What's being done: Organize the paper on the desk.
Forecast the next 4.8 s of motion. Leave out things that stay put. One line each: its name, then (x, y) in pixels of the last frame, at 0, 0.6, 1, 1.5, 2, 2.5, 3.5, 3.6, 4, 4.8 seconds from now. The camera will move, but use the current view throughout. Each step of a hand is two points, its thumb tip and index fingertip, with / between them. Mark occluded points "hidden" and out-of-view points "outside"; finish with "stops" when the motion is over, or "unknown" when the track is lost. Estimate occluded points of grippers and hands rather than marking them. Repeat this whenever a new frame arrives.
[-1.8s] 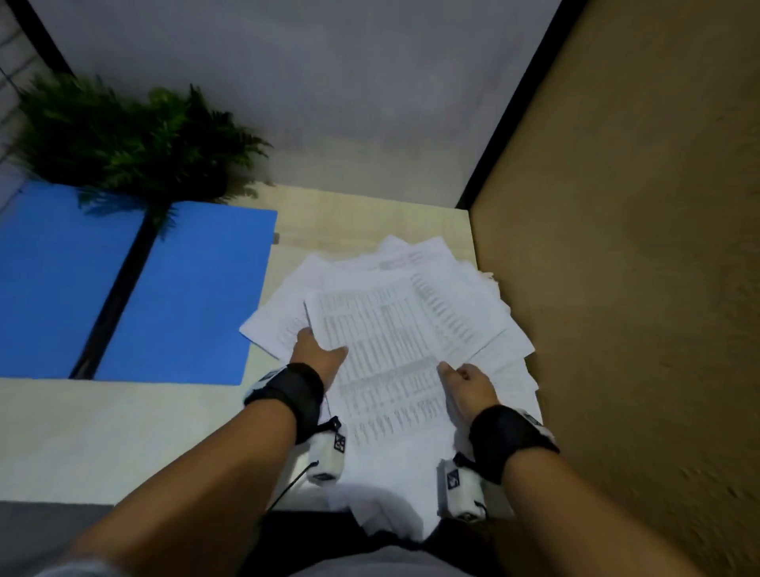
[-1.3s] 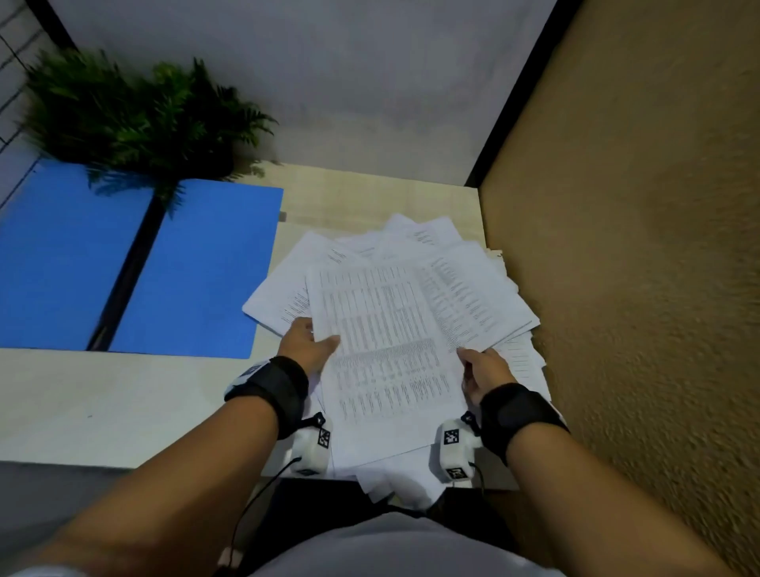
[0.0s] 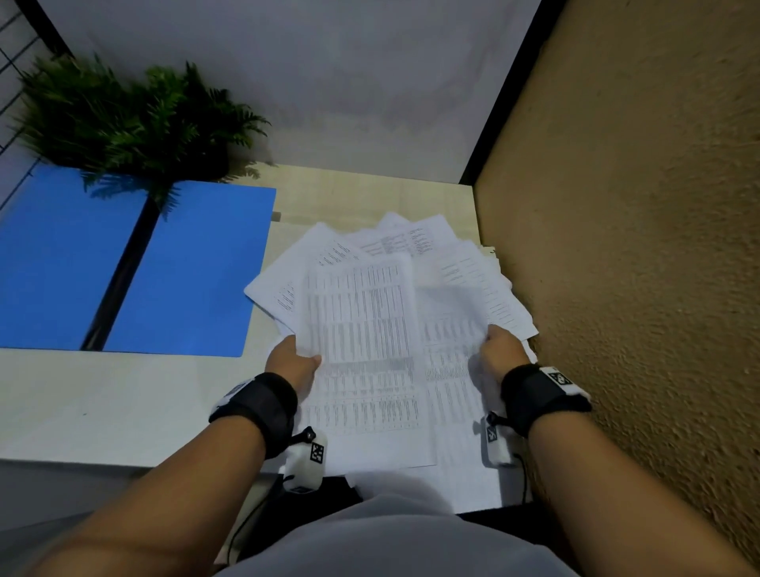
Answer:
stack of printed papers: (362, 359) (382, 367) (352, 325) (346, 314) (361, 353) (369, 365) (354, 359) (351, 359) (357, 358) (351, 364)
printed paper sheet: (457, 387) (427, 360) hidden hidden hidden hidden hidden hidden hidden hidden
few printed sheets: (475, 280) (475, 280) (468, 294) (499, 253) (545, 157) hidden hidden hidden hidden hidden
few printed sheets: hidden hidden hidden hidden hidden hidden (430, 265) (430, 265) (439, 260) (466, 318)
left hand: (319, 355)/(316, 345) (347, 359)/(334, 352) (318, 329)/(309, 320) (311, 321)/(294, 295) (331, 346)/(319, 330) (320, 361)/(306, 353) (303, 360)/(295, 343) (300, 365)/(296, 355) (316, 358)/(306, 346) (315, 362)/(295, 350)
right hand: (485, 346)/(477, 340) (440, 339)/(442, 335) (455, 333)/(470, 335) (538, 286)/(539, 279) (598, 196)/(613, 172) (443, 329)/(443, 312) (466, 341)/(468, 342) (454, 328)/(455, 337) (427, 306)/(419, 309) (472, 362)/(487, 386)

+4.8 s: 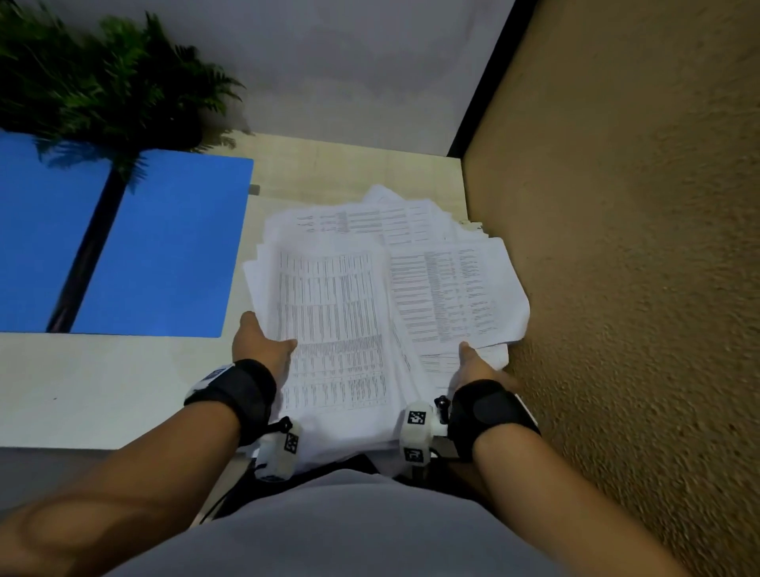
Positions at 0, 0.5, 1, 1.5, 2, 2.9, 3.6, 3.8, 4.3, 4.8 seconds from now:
stack of printed papers: (335, 343) (322, 342) (310, 360) (336, 346) (338, 337) (313, 337) (360, 343) (360, 345) (335, 342) (313, 330)
few printed sheets: (451, 295) (449, 271) (408, 261) hidden hidden hidden hidden hidden hidden hidden
few printed sheets: hidden hidden hidden (385, 232) (385, 232) (408, 245) (407, 229) (407, 229) (410, 240) (444, 286)
left hand: (298, 342)/(276, 329) (272, 340)/(271, 322) (279, 312)/(277, 312) (281, 338)/(270, 328) (309, 339)/(297, 321) (265, 347)/(262, 327) (319, 330)/(312, 316) (328, 333)/(306, 303) (286, 341)/(274, 336) (264, 329)/(260, 312)
right hand: (457, 340)/(472, 363) (502, 288)/(508, 287) (486, 216)/(489, 191) (423, 323)/(426, 323) (414, 319)/(401, 316) (437, 273)/(439, 277) (434, 329)/(424, 331) (414, 344)/(408, 346) (408, 280)/(404, 287) (505, 289)/(503, 286)

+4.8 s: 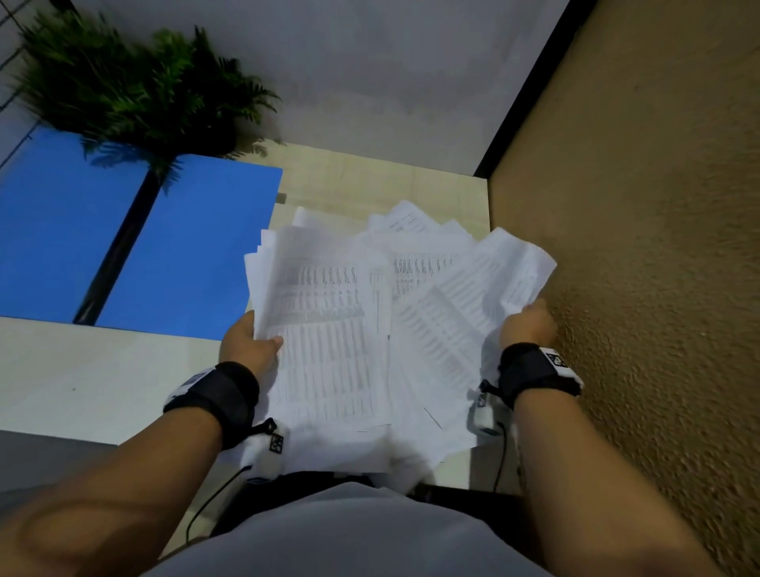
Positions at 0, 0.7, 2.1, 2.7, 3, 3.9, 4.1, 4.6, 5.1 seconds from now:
stack of printed papers: (327, 343) (338, 348) (349, 359) (353, 353) (336, 345) (348, 351) (349, 351) (349, 356) (339, 405)
bunch of printed sheets: hidden hidden (469, 325) (469, 325) (455, 340) (462, 317) (479, 295) (582, 209) (467, 226)
left hand: (279, 338)/(276, 321) (288, 339)/(288, 313) (312, 348)/(297, 326) (309, 338)/(304, 328) (286, 332)/(263, 301) (298, 341)/(292, 324) (297, 341)/(293, 323) (298, 341)/(295, 322) (287, 349)/(285, 342)
right hand: (526, 317)/(524, 314) (475, 312)/(481, 308) (401, 351)/(404, 340) (405, 360)/(401, 365) (470, 364)/(487, 377) (500, 346)/(519, 326) (531, 306)/(531, 303) (693, 224)/(679, 211) (585, 206)/(583, 188)

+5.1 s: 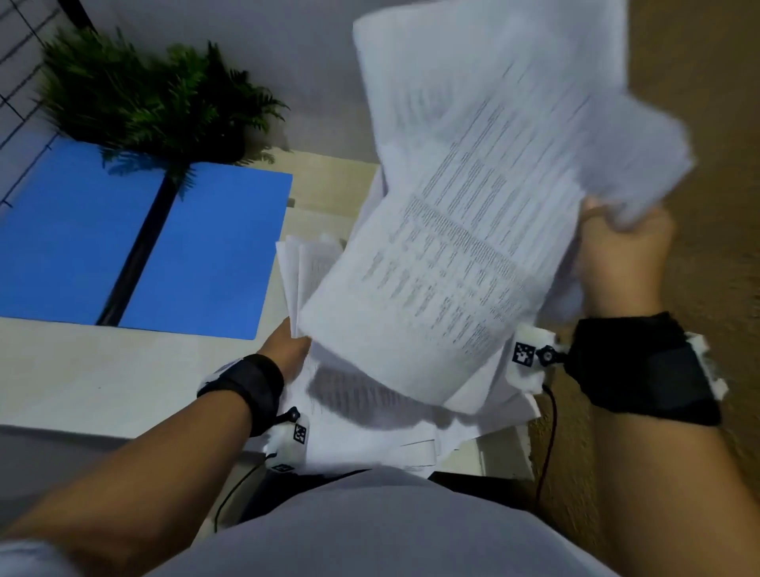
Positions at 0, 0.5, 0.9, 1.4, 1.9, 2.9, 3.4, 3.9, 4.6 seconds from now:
stack of printed papers: (356, 399) (373, 350) (369, 350) (374, 348) (360, 356) (343, 354) (349, 359) (352, 355) (360, 363)
bunch of printed sheets: (481, 220) (383, 326) (377, 337) (378, 338) hidden hidden hidden hidden hidden
bunch of printed sheets: (438, 233) (438, 233) (438, 233) (438, 233) (438, 233) (446, 292) (529, 205) hidden hidden
left hand: (306, 344)/(302, 339) (331, 343)/(318, 323) (312, 334)/(311, 326) (310, 333)/(306, 324) (333, 353)/(310, 329) (304, 348)/(294, 335) (317, 348)/(299, 328) (311, 348)/(297, 323) (322, 347)/(307, 333)
right hand: (589, 199)/(588, 182) (433, 295)/(439, 272) (451, 319)/(444, 323) (440, 319)/(439, 298) (414, 321)/(415, 321) (468, 309)/(493, 294) (565, 240)/(565, 224) (389, 350)/(393, 345) (422, 314)/(413, 322)

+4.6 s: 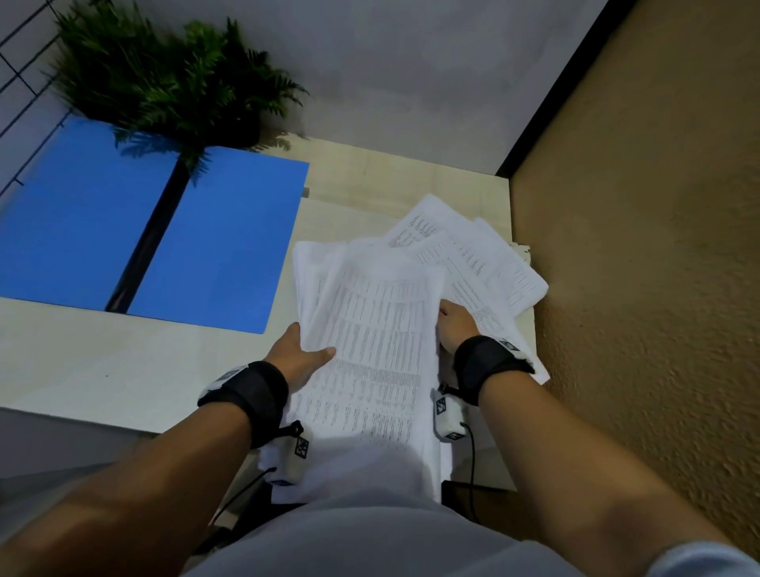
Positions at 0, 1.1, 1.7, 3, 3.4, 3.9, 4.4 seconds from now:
stack of printed papers: (370, 363) (354, 361) (347, 397) (372, 359) (357, 350) (357, 344) (358, 343)
bunch of printed sheets: (469, 274) (469, 289) (454, 263) hidden hidden hidden hidden
bunch of printed sheets: hidden hidden hidden (481, 277) (472, 282) (475, 274) (469, 265)
left hand: (333, 345)/(317, 329) (310, 349)/(308, 331) (302, 323)/(294, 338) (307, 307)/(296, 324) (308, 361)/(308, 335) stops
right hand: (438, 316)/(427, 323) (487, 297)/(490, 293) (525, 254)/(529, 235) (445, 327)/(440, 314) (452, 332)/(498, 320) (478, 334)/(482, 333) (456, 311)/(467, 297)

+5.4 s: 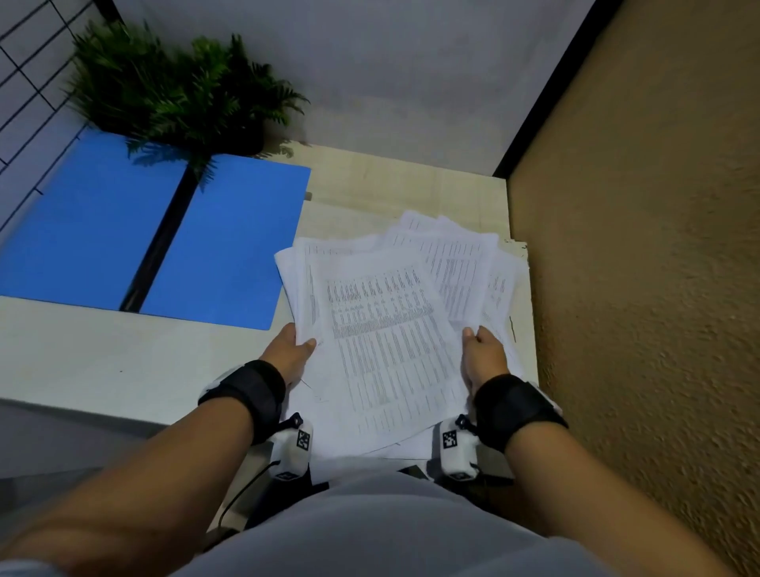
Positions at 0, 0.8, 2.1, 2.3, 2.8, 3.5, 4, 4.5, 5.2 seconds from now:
bunch of printed sheets: (410, 321) (391, 308) hidden hidden hidden hidden hidden hidden hidden
bunch of printed sheets: (501, 292) (501, 292) (471, 280) (480, 285) (551, 250) (731, 160) (405, 325) (394, 338) (378, 349)
left hand: (315, 338)/(309, 329) (318, 373)/(309, 338) (329, 353)/(321, 340) (328, 350)/(321, 340) (327, 349)/(319, 339) (330, 353)/(323, 343) (323, 302)/(307, 325) (316, 329)/(305, 329) (320, 321)/(304, 326)
right hand: (469, 328)/(456, 328) (430, 337)/(453, 331) (465, 321)/(497, 314) (495, 320)/(493, 319) (604, 266)/(604, 284) outside (457, 310)/(455, 307) (480, 310)/(477, 325) (438, 337)/(430, 319)

